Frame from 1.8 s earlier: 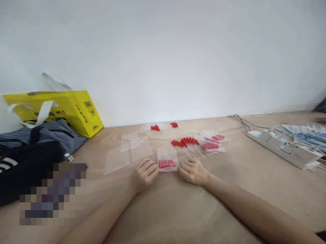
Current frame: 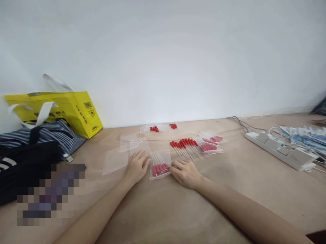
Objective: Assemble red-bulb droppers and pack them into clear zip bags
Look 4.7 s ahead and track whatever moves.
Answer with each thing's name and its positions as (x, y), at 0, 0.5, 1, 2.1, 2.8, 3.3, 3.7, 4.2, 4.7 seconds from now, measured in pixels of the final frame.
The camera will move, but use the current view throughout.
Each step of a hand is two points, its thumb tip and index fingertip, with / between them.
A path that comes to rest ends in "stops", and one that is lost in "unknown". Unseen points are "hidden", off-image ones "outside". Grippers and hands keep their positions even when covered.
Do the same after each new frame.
zip bag of red droppers: (160, 166) (160, 165) (140, 161) (135, 161) stops
clear zip bag: (140, 146) (141, 147) (140, 150) (169, 178) (170, 177) (171, 178) (170, 179) stops
red-bulb dropper: hidden hidden hidden hidden hidden hidden (183, 141) (189, 158) (169, 177)
left hand: (148, 160)/(149, 157) (140, 152)/(140, 155) (136, 151)/(135, 155) unknown
right hand: (172, 171)/(171, 172) (170, 170)/(164, 167) (143, 172)/(140, 165) (185, 194)/(176, 174) (185, 194)/(175, 183) (183, 144)/(184, 143) (182, 143)/(184, 136) (190, 156)/(191, 152) (175, 176)/(174, 180)

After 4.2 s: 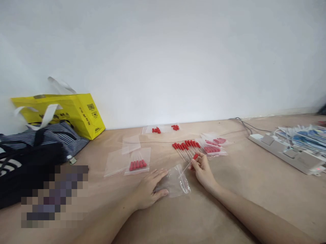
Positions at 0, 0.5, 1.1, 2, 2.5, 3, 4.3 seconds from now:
red-bulb dropper: (193, 161) (173, 180) (169, 182) stops
red-bulb dropper: hidden hidden (198, 145) (196, 162) (178, 178) (171, 184) (171, 184)
left hand: (167, 192)/(169, 172) (167, 192)/(170, 175) (157, 192)/(162, 180) (160, 193)/(165, 178) (162, 196)/(166, 176) (161, 195)/(165, 174) (161, 194)/(164, 174)
right hand: (193, 158)/(194, 154) (178, 178)/(177, 182) (196, 144)/(194, 144) (198, 154)/(199, 152) (182, 174)/(182, 173) (190, 160)/(187, 161) (190, 163)/(194, 157)

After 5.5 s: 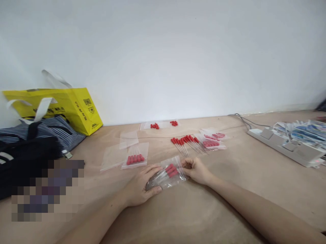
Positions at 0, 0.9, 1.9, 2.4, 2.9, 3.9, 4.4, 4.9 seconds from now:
red-bulb dropper: hidden hidden (176, 169) (169, 175) stops
red-bulb dropper: hidden hidden hidden (184, 148) (191, 143) (191, 164) (180, 174) (171, 178)

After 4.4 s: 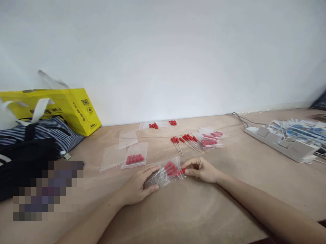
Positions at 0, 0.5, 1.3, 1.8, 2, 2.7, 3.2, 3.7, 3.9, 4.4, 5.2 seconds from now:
clear zip bag: (166, 173) (167, 173) (176, 173) (171, 165) (171, 163) (169, 161) (167, 158) (166, 158) (167, 157) stops
red-bulb dropper: (179, 172) (171, 177) hidden hidden hidden hidden hidden hidden hidden hidden hidden
left hand: (157, 186)/(161, 168) (157, 187)/(161, 168) (160, 169)/(168, 164) (162, 183)/(165, 174) (158, 175)/(162, 173) (158, 174)/(160, 174) (168, 168)/(170, 169) (168, 170)/(170, 170) (163, 168)/(166, 167) (167, 167)/(170, 168) (160, 168)/(157, 171)
right hand: (185, 173)/(182, 172) (180, 178)/(183, 178) (189, 160)/(188, 162) (177, 165)/(176, 161) (178, 167)/(176, 158) (180, 169)/(180, 171) (176, 167)/(178, 170) (175, 168)/(174, 170) (179, 164)/(176, 165) (176, 165)/(174, 166) (179, 162)/(182, 167)

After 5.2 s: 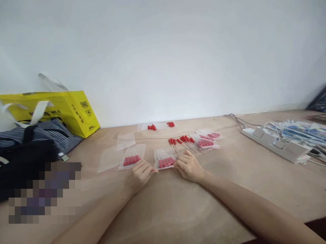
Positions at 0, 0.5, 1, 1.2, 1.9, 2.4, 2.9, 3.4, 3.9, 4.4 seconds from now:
clear zip bag: (165, 159) (156, 153) (143, 150) stops
clear zip bag: (126, 142) (126, 142) (127, 141) (127, 140) (150, 159) (161, 175) stops
left hand: (156, 170)/(154, 172) (153, 156)/(153, 152) (131, 147)/(129, 144) (131, 146)/(128, 146) (152, 163)/(158, 154) (164, 190)/(165, 168) unknown
right hand: (176, 164)/(179, 168) (175, 172)/(174, 171) (176, 173)/(176, 173) (176, 173)/(176, 173) (176, 172)/(176, 173) (178, 172)/(179, 170) (177, 177)/(175, 177) (178, 182)/(176, 180) (179, 181)/(176, 179) (178, 181)/(172, 176)

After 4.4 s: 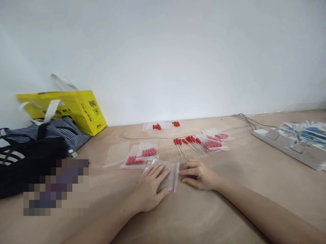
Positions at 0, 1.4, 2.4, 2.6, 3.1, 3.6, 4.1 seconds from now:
clear zip bag: (165, 175) (166, 176) (168, 178) (170, 176) (174, 176) stops
red-bulb dropper: hidden hidden hidden (181, 145) (181, 143) (187, 139) (189, 158)
left hand: (170, 189)/(170, 170) (176, 194)/(173, 169) (167, 195)/(167, 167) (168, 191)/(168, 167) (168, 190)/(171, 170) (167, 187)/(170, 169) (168, 186)/(170, 166)
right hand: (183, 182)/(178, 177) (183, 197)/(176, 182) (187, 204)/(178, 192) (187, 191)/(181, 187) (179, 143)/(182, 141) (184, 143)/(187, 135) (189, 156)/(189, 155)

